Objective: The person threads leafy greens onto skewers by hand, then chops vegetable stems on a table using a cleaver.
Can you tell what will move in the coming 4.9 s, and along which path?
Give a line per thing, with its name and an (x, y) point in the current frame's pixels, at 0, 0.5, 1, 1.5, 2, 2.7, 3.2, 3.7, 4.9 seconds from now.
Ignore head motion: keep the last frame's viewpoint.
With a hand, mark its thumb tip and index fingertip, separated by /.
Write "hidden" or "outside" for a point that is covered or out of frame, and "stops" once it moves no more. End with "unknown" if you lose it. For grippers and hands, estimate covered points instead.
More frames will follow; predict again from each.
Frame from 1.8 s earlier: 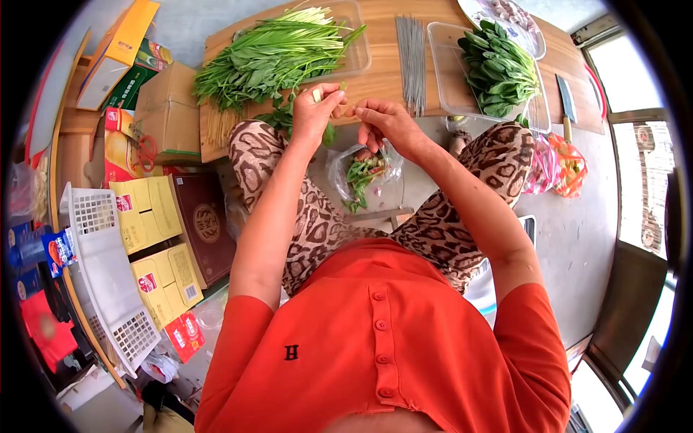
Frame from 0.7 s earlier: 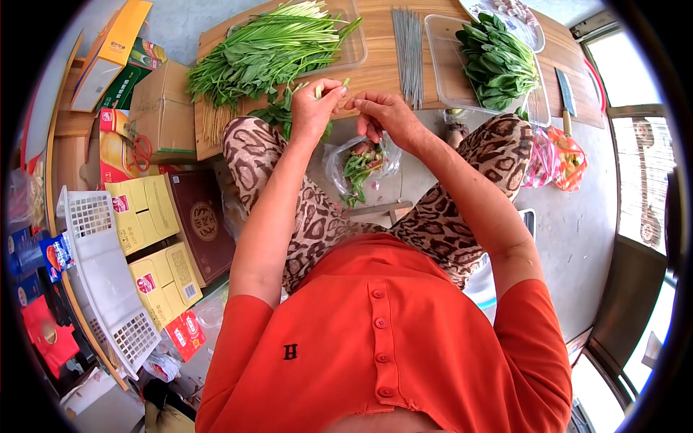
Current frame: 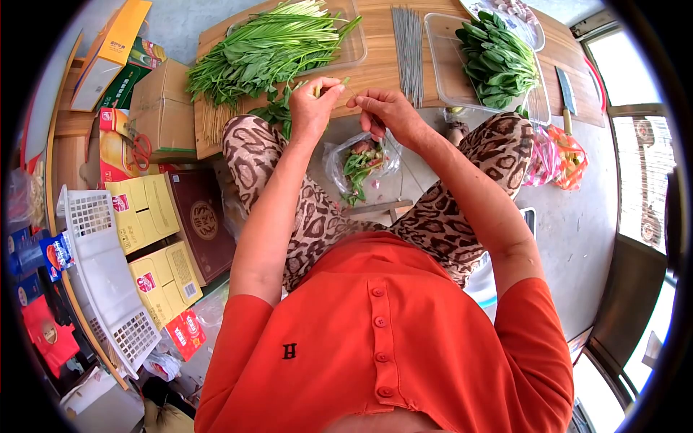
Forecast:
thin metal skewer: (390, 146) (351, 114) (344, 142) (355, 121) (382, 132) (390, 158) (389, 159) (395, 155) (394, 149)
small sprig of leafy greens: (327, 105) (326, 124) (322, 127) (336, 125) (324, 112) (324, 112) (325, 112) (328, 112) (339, 118)
left hand: (342, 87)/(340, 84) (335, 88)/(336, 88) (341, 95)/(342, 95) (359, 106)/(362, 107) (339, 90)/(339, 86) (337, 87)/(333, 83) (339, 88)/(335, 85) (346, 92)/(344, 90) (347, 96)/(358, 100)
right hand: (360, 99)/(351, 108) (375, 103)/(368, 96) (356, 177)/(342, 172) (379, 84)/(376, 77) (372, 88)/(359, 91) (360, 110)/(348, 113) (360, 109)/(349, 113) (364, 106)/(352, 112) (359, 115)/(353, 124)

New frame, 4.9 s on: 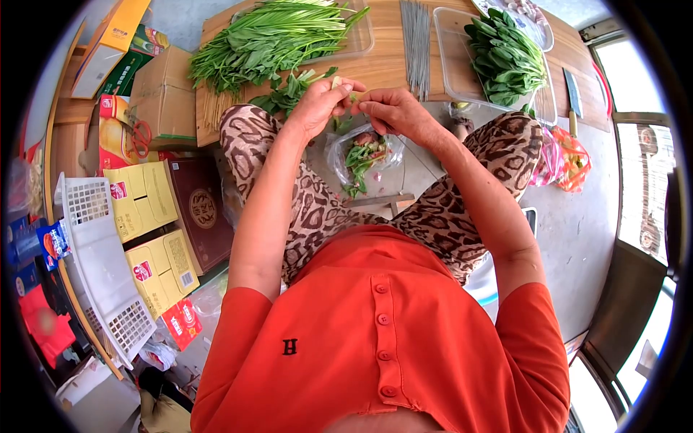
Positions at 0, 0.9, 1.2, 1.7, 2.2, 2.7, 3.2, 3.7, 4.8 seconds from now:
thin metal skewer: (398, 141) (398, 142) (398, 142) (403, 144) (399, 146) (408, 149) (420, 137) (421, 128) (422, 138)
small sprig of leafy greens: (343, 107) (343, 109) (343, 109) (347, 87) (350, 89) (368, 95) (387, 82) (389, 72) (385, 86)
bunch of leafy green stalks: (286, 95) (286, 95) (286, 95) (286, 95) (286, 95) (286, 95) (286, 95) (286, 95) (308, 87)
left hand: (352, 85)/(363, 90) (351, 86)/(363, 92) (353, 89)/(365, 95) (343, 75)/(342, 68) (344, 75)/(343, 72) (358, 88)/(361, 80) (309, 32)/(313, 29) (320, 28)/(324, 22) (315, 89)/(313, 81)
right hand: (363, 105)/(357, 114) (363, 107)/(355, 115) (362, 108)/(355, 115) (368, 96)/(360, 104) (367, 95)/(360, 106) (376, 88)/(368, 97) (392, 76)/(383, 86) (397, 68)/(387, 77) (396, 77)/(386, 88)

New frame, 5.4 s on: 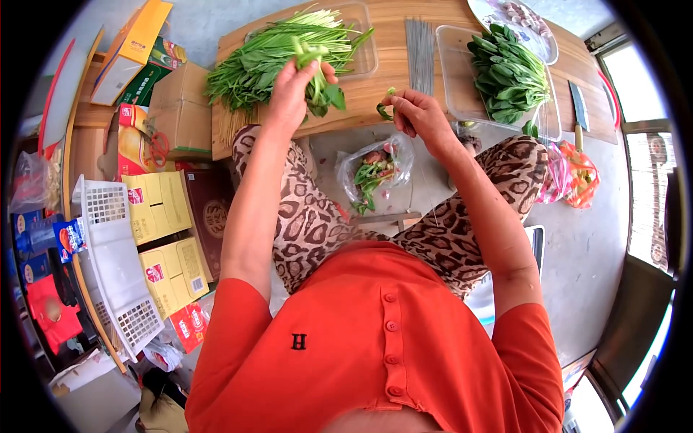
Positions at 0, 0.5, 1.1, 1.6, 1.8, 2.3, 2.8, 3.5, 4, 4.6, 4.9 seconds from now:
thin metal skewer: (417, 158) (403, 158) (402, 162) (401, 166) (401, 166) (403, 166) (405, 164) (406, 164) (412, 159) (420, 147) (427, 137)
small sprig of leafy greens: (384, 106) (383, 106) (377, 112) (372, 118) (372, 118) (374, 120) (374, 120) (375, 120) (382, 118) (390, 105) (399, 87)
bunch of leafy green stalks: (316, 80) (344, 117) (343, 120) (344, 120) (344, 120) (343, 121) (351, 124) (345, 120) (363, 126) (361, 122) (337, 111)
left hand: (316, 62)/(324, 53) (347, 87)/(351, 86) (349, 90)/(348, 86) (350, 91)/(349, 85) (350, 92)/(349, 87) (357, 98)/(358, 91) (351, 86)/(362, 89) (336, 87)/(337, 84) (369, 104)/(370, 100) (348, 89)/(352, 91) (316, 73)/(313, 86)

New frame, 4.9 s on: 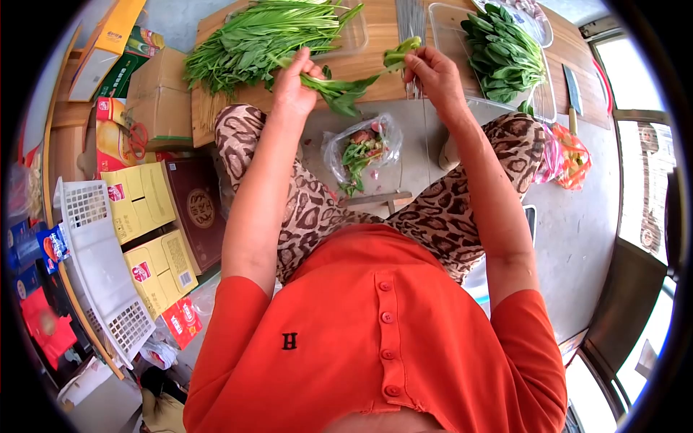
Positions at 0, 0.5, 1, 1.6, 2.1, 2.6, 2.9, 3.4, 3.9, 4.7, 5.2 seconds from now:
thin metal skewer: (424, 114) (423, 103) (407, 117) (406, 134) (401, 136) (402, 136) (405, 134) (411, 123) (398, 119) (404, 124) (406, 124)
small sprig of leafy greens: (394, 62) (393, 56) (381, 73) (367, 84) (365, 89) (366, 89) (371, 88) (383, 67) (378, 71) (384, 79) (376, 68)
bunch of leafy green stalks: (328, 87) (324, 82) (353, 95) (337, 91) (338, 90) (335, 86) (338, 85) (346, 95) (357, 98) (338, 91) (346, 96)
left hand: (304, 48)/(301, 61) (331, 48)/(337, 47) (378, 83)/(380, 75) (348, 64)/(348, 60) (349, 65)/(348, 61) (352, 68)/(349, 63) (357, 72)/(355, 68) (362, 80)/(366, 78) (371, 93)/(376, 90) (346, 72)/(355, 70) (361, 75)/(360, 70)
right hand: (407, 58)/(406, 64) (409, 52)/(403, 48) (385, 76)/(380, 72) (380, 83)/(365, 87) (374, 90)/(362, 93) (375, 88)/(364, 94) (377, 88)/(367, 95) (384, 75)/(383, 80) (374, 83)/(374, 87) (385, 74)/(389, 84) (380, 73)/(375, 83)

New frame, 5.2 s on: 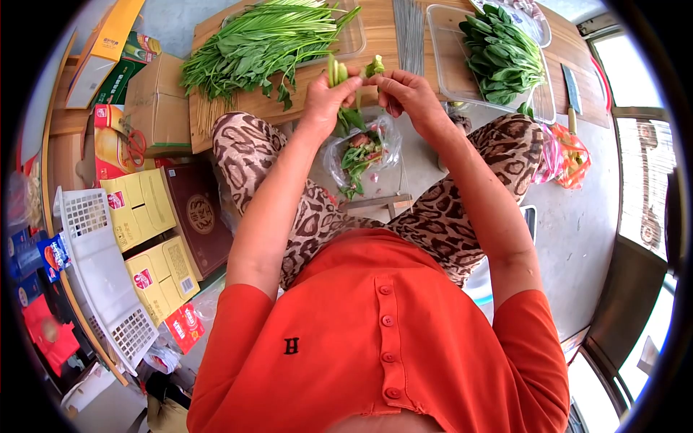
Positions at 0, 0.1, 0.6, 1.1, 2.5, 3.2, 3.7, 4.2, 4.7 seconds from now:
thin metal skewer: (405, 130) (399, 136) (392, 145) (393, 144) (395, 123) (393, 144) (394, 145) (398, 143) (405, 135)
small sprig of leafy greens: (375, 74) (370, 74) (360, 94) (360, 93) (378, 77) (360, 95) (360, 96) (363, 96) (371, 91)
bunch of leafy green stalks: (344, 102) (335, 97) (335, 95) (335, 94) (347, 117) (332, 101) stops
left hand: (360, 81)/(358, 75) (346, 73)/(345, 68) (341, 70)/(338, 69) (343, 71)/(340, 69) (363, 86)/(372, 85) (336, 69)/(337, 67) (336, 69)/(338, 66) (340, 73)/(342, 69) (321, 67)/(331, 67)
right hand: (378, 79)/(374, 88) (379, 82)/(369, 89) (370, 97)/(360, 105) (370, 97)/(361, 106) (376, 82)/(375, 81) (371, 96)/(359, 101) (371, 98)/(360, 104) (373, 98)/(361, 104) (379, 91)/(369, 99)

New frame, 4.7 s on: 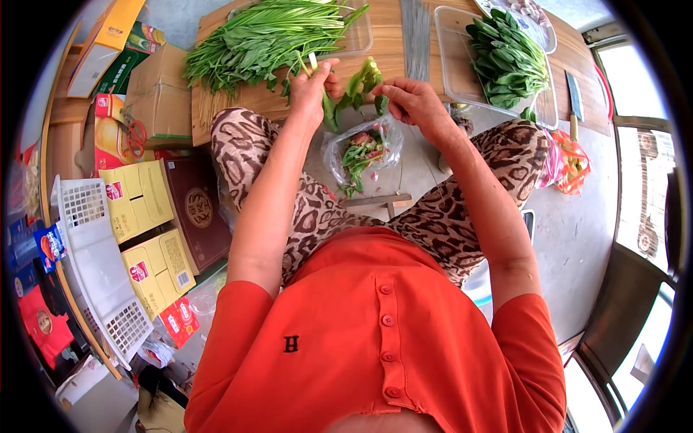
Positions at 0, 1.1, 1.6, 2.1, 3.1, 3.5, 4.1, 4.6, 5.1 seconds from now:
thin metal skewer: (409, 134) hidden (402, 145) (404, 138) (407, 125) (395, 107) (404, 116) (410, 125) (406, 126)
small sprig of leafy greens: (377, 89) hidden (365, 92) (367, 93) (371, 94) (358, 96) (373, 97) (377, 91) (372, 91)
bunch of leafy green stalks: (334, 100) (342, 86) (341, 86) (345, 86) (342, 95) (340, 99) (350, 97) (362, 89) (360, 90)
left hand: (327, 62)/(337, 63) (343, 65)/(344, 64) (342, 66)/(345, 66) (343, 67)/(343, 66) (351, 66)/(363, 63) (345, 73)/(353, 72) (349, 72)/(364, 78) (327, 63)/(336, 64) (329, 65)/(339, 65)

